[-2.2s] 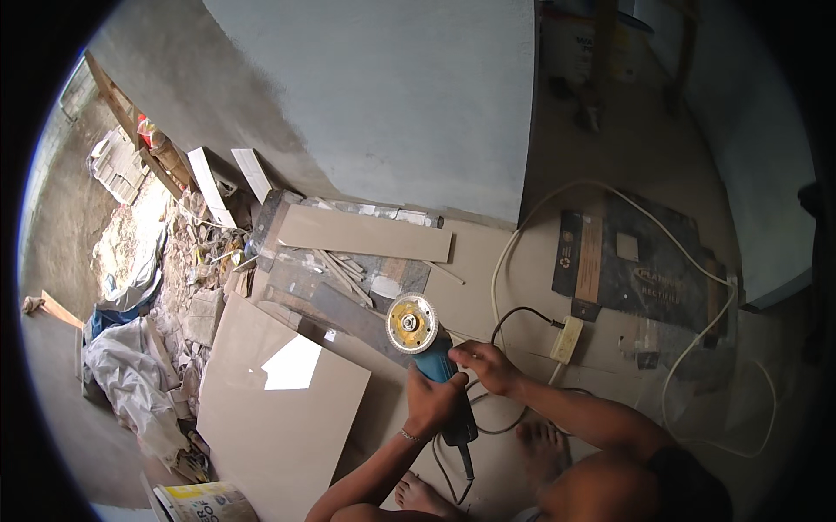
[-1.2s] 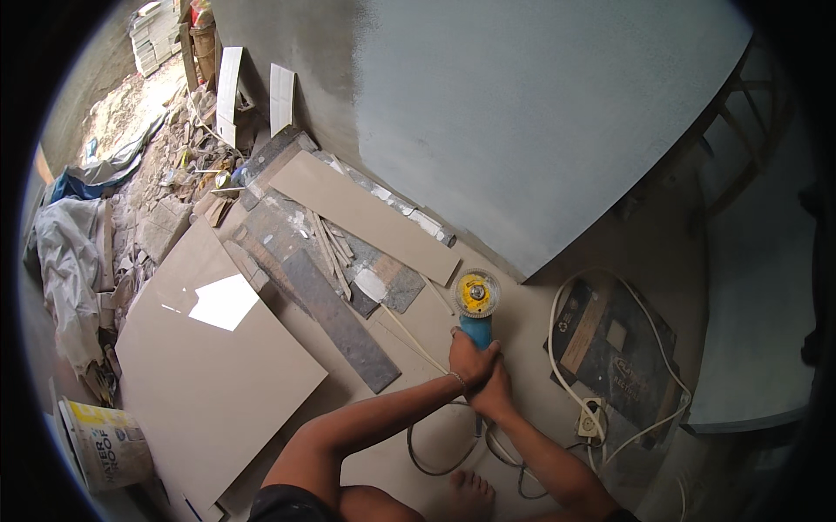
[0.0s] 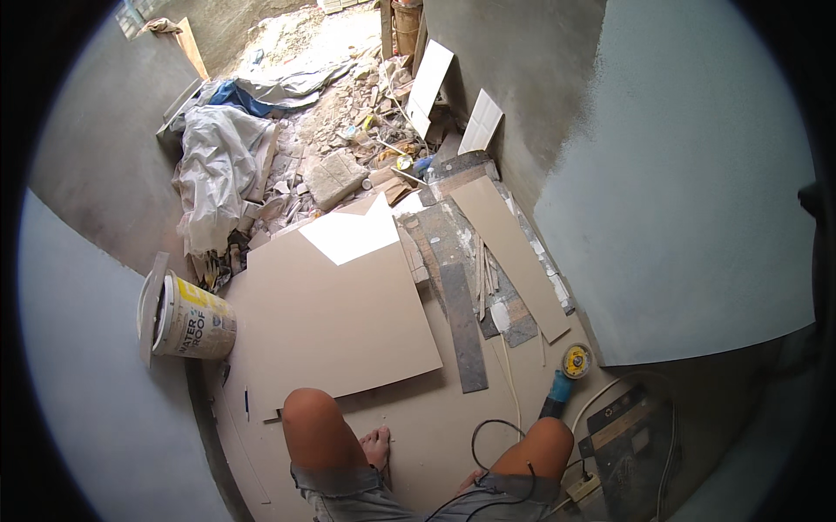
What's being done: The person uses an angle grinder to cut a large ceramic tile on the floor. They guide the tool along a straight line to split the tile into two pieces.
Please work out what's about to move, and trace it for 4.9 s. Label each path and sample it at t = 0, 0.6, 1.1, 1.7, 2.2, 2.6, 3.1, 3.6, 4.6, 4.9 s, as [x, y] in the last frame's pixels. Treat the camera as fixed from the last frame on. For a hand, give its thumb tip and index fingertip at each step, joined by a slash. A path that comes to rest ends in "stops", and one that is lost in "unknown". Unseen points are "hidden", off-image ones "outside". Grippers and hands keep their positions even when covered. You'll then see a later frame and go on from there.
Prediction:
teal angle grinder: [562, 388] [562, 388] [562, 388] [562, 388] [562, 388] [562, 388] [563, 379] [470, 312] [376, 264] [345, 254]
left hand: [385, 436]/[382, 432] outside outside [331, 507]/[339, 506] outside outside/[322, 517] [346, 455]/[355, 425] [506, 399]/[512, 374] [420, 327]/[406, 313] [406, 310]/[397, 299]
right hand: [517, 508]/[526, 493] outside outside [476, 505]/[473, 497] [486, 455]/[494, 436] [566, 421]/[588, 419] [554, 378]/[575, 376] [462, 332]/[469, 310] [391, 273]/[401, 283] [357, 263]/[377, 273]

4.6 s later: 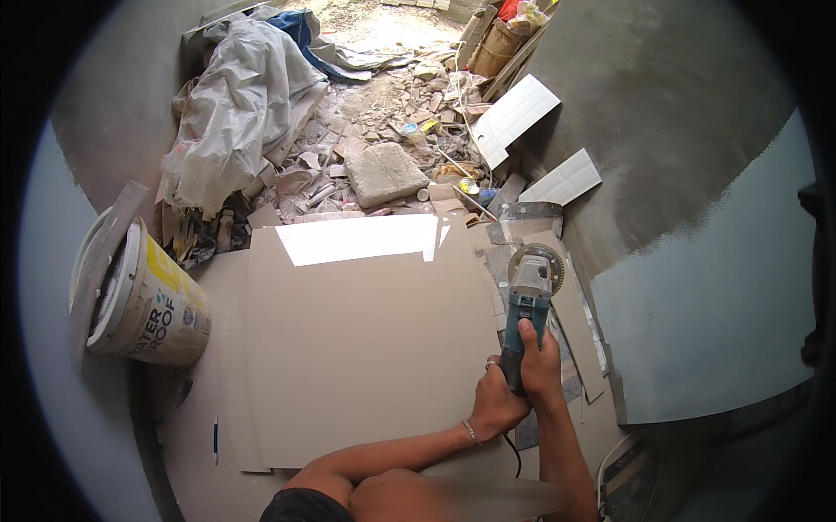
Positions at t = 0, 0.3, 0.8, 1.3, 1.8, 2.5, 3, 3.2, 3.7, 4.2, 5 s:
teal angle grinder: [528, 311] [473, 287] [440, 287] [427, 293] [435, 290] [416, 229] [410, 219] stops
left hand: [532, 386]/[506, 367] [508, 364]/[490, 348] [478, 356]/[460, 340] [472, 359]/[445, 341] [463, 362]/[453, 336] [434, 243]/[423, 245] [425, 230]/[419, 237] stops
right hand: [523, 322]/[515, 334] [472, 299]/[479, 314] [433, 297]/[446, 315] [416, 299]/[433, 316] [417, 346]/[422, 328] [408, 272]/[424, 266] [406, 266]/[418, 259] stops

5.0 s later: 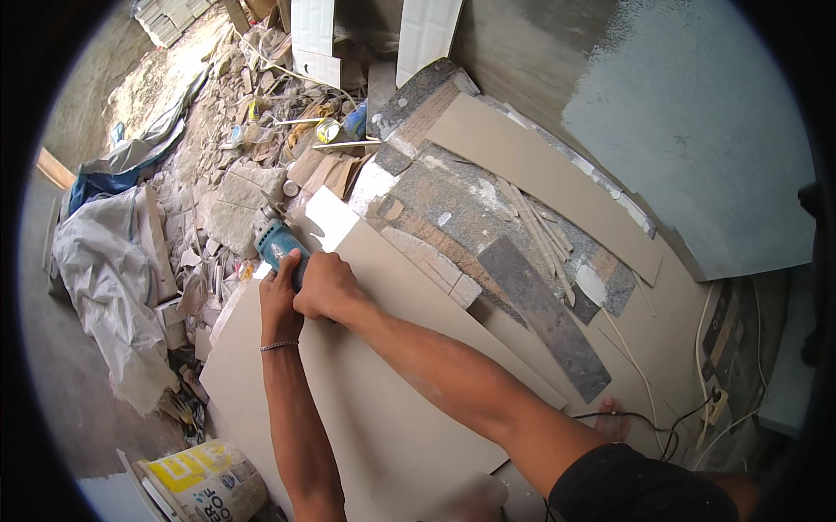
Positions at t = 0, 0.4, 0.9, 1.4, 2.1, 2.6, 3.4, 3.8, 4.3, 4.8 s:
teal angle grinder: [280, 247] [279, 242] [281, 243] [283, 246] [286, 251] [288, 253] [293, 259] [299, 265] stops
right hand: [308, 304]/[319, 283] [308, 301]/[318, 281] [307, 301]/[318, 280] [310, 306]/[321, 285] [316, 312]/[327, 292] [318, 315]/[329, 294] [325, 322]/[335, 301] [330, 327]/[339, 307] [336, 334]/[344, 310] [337, 335]/[346, 313]

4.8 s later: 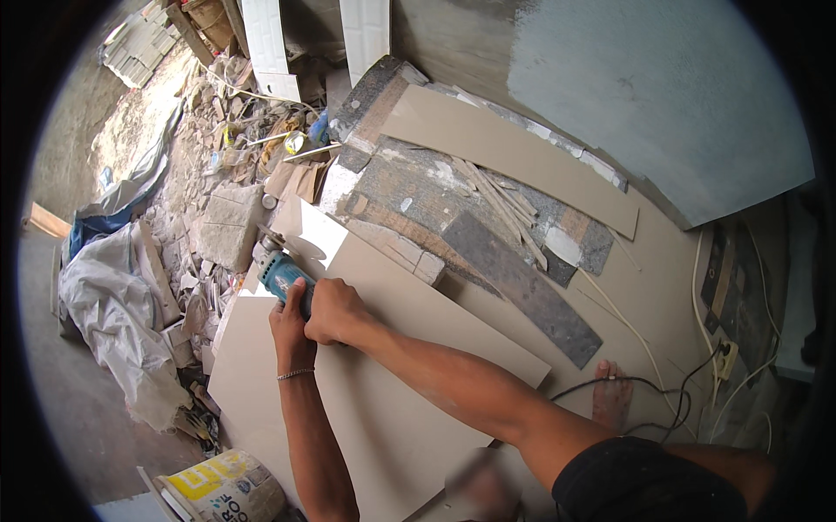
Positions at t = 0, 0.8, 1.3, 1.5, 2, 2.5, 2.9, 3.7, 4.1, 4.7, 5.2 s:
teal angle grinder: [282, 275] [289, 282] [298, 289] [297, 287] [304, 295] [306, 297] [313, 305] [323, 313] [323, 313] [332, 320] [341, 327]
left hand: [299, 280]/[305, 286] [306, 286]/[311, 293] [315, 295]/[322, 302] [313, 292]/[319, 301] [321, 301]/[330, 309] [324, 303]/[331, 310] [333, 311]/[339, 317] [346, 321]/[349, 327] [344, 320]/[349, 325] [353, 327]/[359, 332] [363, 335]/[368, 340]
right hand: [321, 331]/[328, 311] [328, 340]/[336, 317] [339, 348]/[346, 329] [337, 346]/[344, 325] [348, 355]/[353, 332] [353, 351]/[357, 335] [363, 360]/[368, 344] [373, 370]/[377, 350] [374, 369]/[378, 350] [383, 377]/[387, 357] [391, 383]/[395, 363]

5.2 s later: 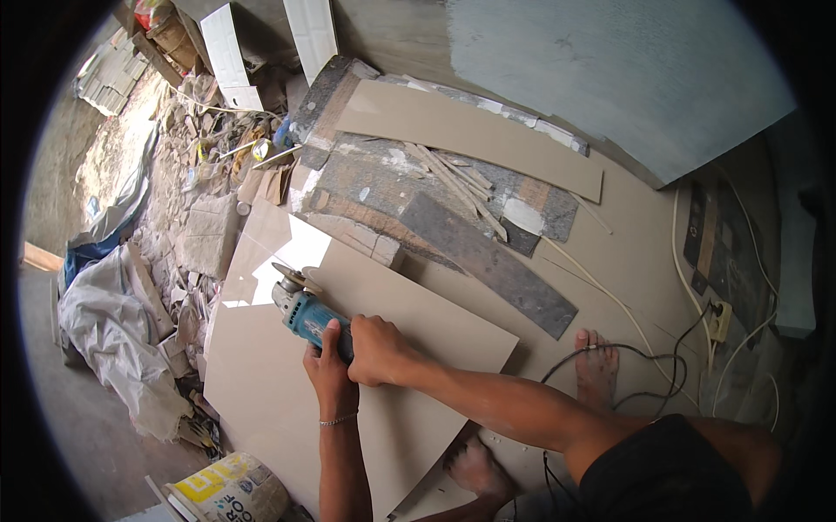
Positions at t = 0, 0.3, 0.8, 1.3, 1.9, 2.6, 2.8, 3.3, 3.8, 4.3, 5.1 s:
teal angle grinder: [311, 317] [314, 319] [320, 323] [323, 325] [337, 335] [342, 339] [347, 343] [343, 339] [357, 350] [346, 341] [363, 352]
left hand: [331, 322]/[338, 327] [334, 324]/[341, 327] [341, 329]/[348, 332] [345, 331]/[352, 334] [359, 339]/[365, 342] [366, 344]/[371, 346] [373, 347]/[376, 350] [366, 345]/[372, 346] [383, 353]/[389, 354] [370, 347]/[375, 348] [391, 358]/[393, 358]
right hand: [363, 368]/[367, 348] [367, 368]/[370, 349] [374, 373]/[376, 351] [378, 375]/[381, 350] [392, 382]/[393, 358] [398, 387]/[397, 360] [405, 388]/[403, 362] [400, 385]/[399, 360] [416, 394]/[415, 369] [402, 387]/[403, 362] [421, 396]/[419, 370]

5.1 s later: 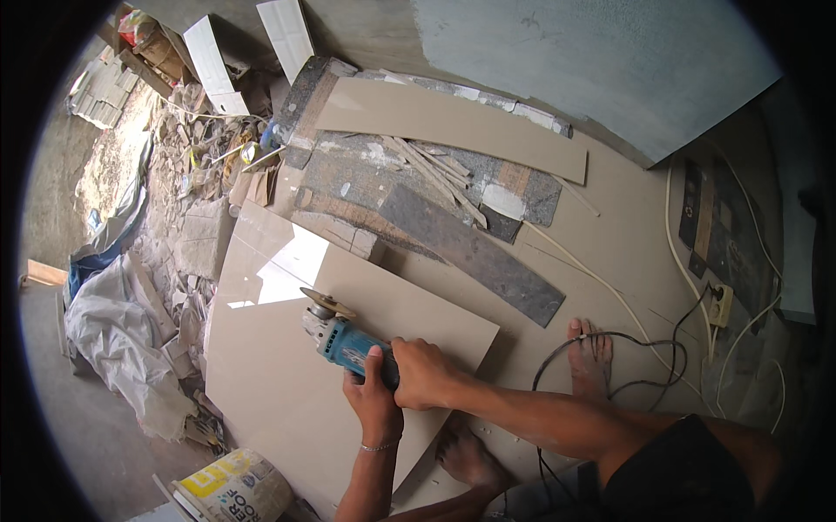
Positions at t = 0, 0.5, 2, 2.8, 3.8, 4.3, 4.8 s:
teal angle grinder: [347, 345] [352, 347] [356, 349] [313, 356] [381, 372] [370, 352] [366, 351]
left hand: [373, 349]/[377, 350] [376, 350]/[380, 352] [382, 354]/[382, 354] [338, 362]/[343, 356] [415, 376]/[410, 373] [399, 358]/[392, 355] [393, 357]/[386, 354]
right hand: [407, 387]/[405, 361] [413, 389]/[410, 364] [414, 392]/[412, 365] [388, 401]/[381, 369] [435, 406]/[432, 372] [410, 393]/[414, 356] [406, 392]/[410, 353]

